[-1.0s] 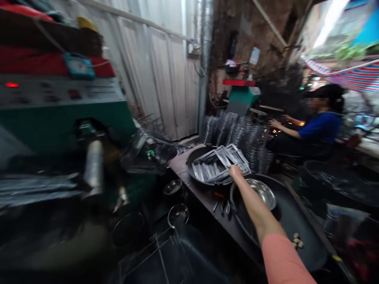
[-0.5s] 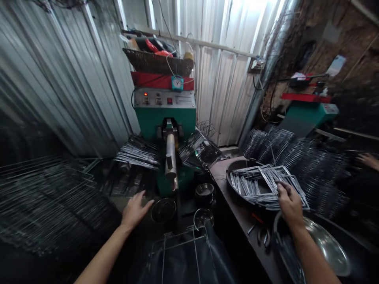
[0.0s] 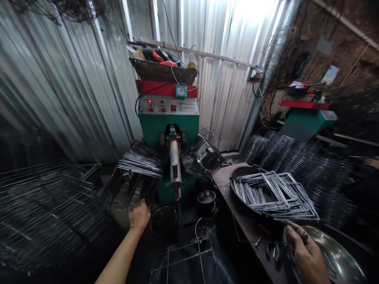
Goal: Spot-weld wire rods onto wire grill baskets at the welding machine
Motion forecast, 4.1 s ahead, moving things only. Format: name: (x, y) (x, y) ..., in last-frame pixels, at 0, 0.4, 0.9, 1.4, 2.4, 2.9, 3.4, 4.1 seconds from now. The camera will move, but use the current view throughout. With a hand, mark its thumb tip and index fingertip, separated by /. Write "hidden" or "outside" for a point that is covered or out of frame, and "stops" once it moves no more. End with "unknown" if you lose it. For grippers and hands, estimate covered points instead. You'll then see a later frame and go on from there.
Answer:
wire grill basket: (184, 264) (184, 264) (184, 264) outside outside outside outside outside
rectangular wire frame: (263, 209) (251, 222) (220, 246) outside outside outside outside outside
bent wire rod frame: (129, 191) (118, 197) hidden hidden hidden hidden hidden hidden
left hand: (147, 207)/(144, 200) (142, 214)/(140, 203) unknown

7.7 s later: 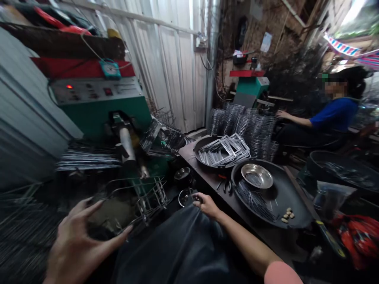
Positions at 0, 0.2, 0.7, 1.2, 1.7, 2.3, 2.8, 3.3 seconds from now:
wire grill basket: (135, 207) (119, 210) (125, 212) (127, 211) (126, 209) (126, 211) (127, 200) (131, 196)
left hand: (117, 226)/(94, 200) (135, 208)/(129, 190) (140, 207)/(137, 190) (142, 206)/(139, 189) (138, 204)/(137, 188) (136, 198)/(135, 185) (137, 187)/(133, 174) (136, 181)/(131, 174)
right hand: (192, 203)/(189, 199) (167, 211)/(163, 204) (146, 204)/(141, 206) (152, 207)/(143, 204) (149, 204)/(141, 202) (150, 198)/(140, 197) (149, 189)/(149, 182) (170, 191)/(172, 191)

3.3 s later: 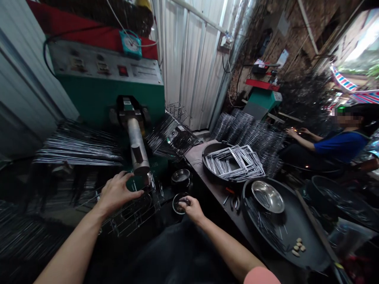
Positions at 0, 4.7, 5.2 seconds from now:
wire grill basket: (130, 207) (154, 279) (155, 278)
left hand: (140, 188)/(133, 177) (118, 275)/(117, 264) (119, 282)/(115, 271)
right hand: (176, 203)/(177, 203) (190, 254)/(182, 229) (189, 245)/(185, 231)

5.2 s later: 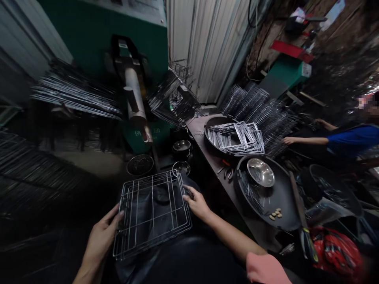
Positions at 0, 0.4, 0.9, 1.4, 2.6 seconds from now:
wire grill basket: (152, 213) (152, 213) (152, 214) (155, 211) (132, 159)
right hand: (182, 196)/(180, 187) (181, 198)/(179, 188) (182, 198)/(179, 189) (181, 195)/(178, 195) (192, 190)/(192, 192)

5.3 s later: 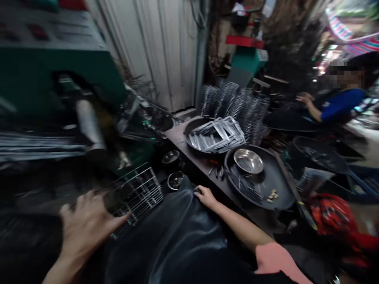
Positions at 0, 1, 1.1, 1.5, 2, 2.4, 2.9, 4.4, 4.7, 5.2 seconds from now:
wire grill basket: hidden (130, 194) (129, 192) (129, 191) (126, 185) (126, 189) (124, 184) (118, 177) (117, 175) (113, 183)
right hand: (195, 191)/(192, 189) (137, 197)/(134, 197) (136, 196)/(133, 196) (134, 197)/(133, 197) (131, 186)/(127, 187) (130, 186)/(126, 186) (127, 180)/(126, 181) (128, 168)/(128, 164) (172, 181)/(171, 179) (176, 180)/(176, 179)

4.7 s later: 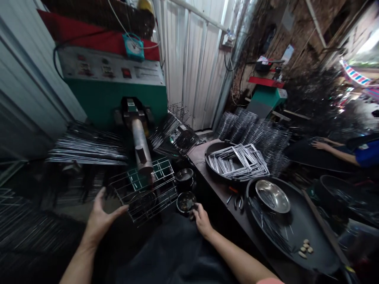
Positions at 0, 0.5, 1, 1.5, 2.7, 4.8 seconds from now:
wire grill basket: (145, 189) (140, 197) (128, 229) (123, 237) (127, 229) hidden
left hand: (127, 198)/(105, 184) (126, 203)/(109, 189) (137, 226)/(135, 200) (138, 227)/(139, 201) (140, 210)/(143, 189) unknown
right hand: (191, 205)/(190, 203) (197, 205)/(196, 204) (177, 230)/(174, 219) (149, 224)/(145, 223) (151, 209)/(147, 208) (280, 228)/(278, 226)

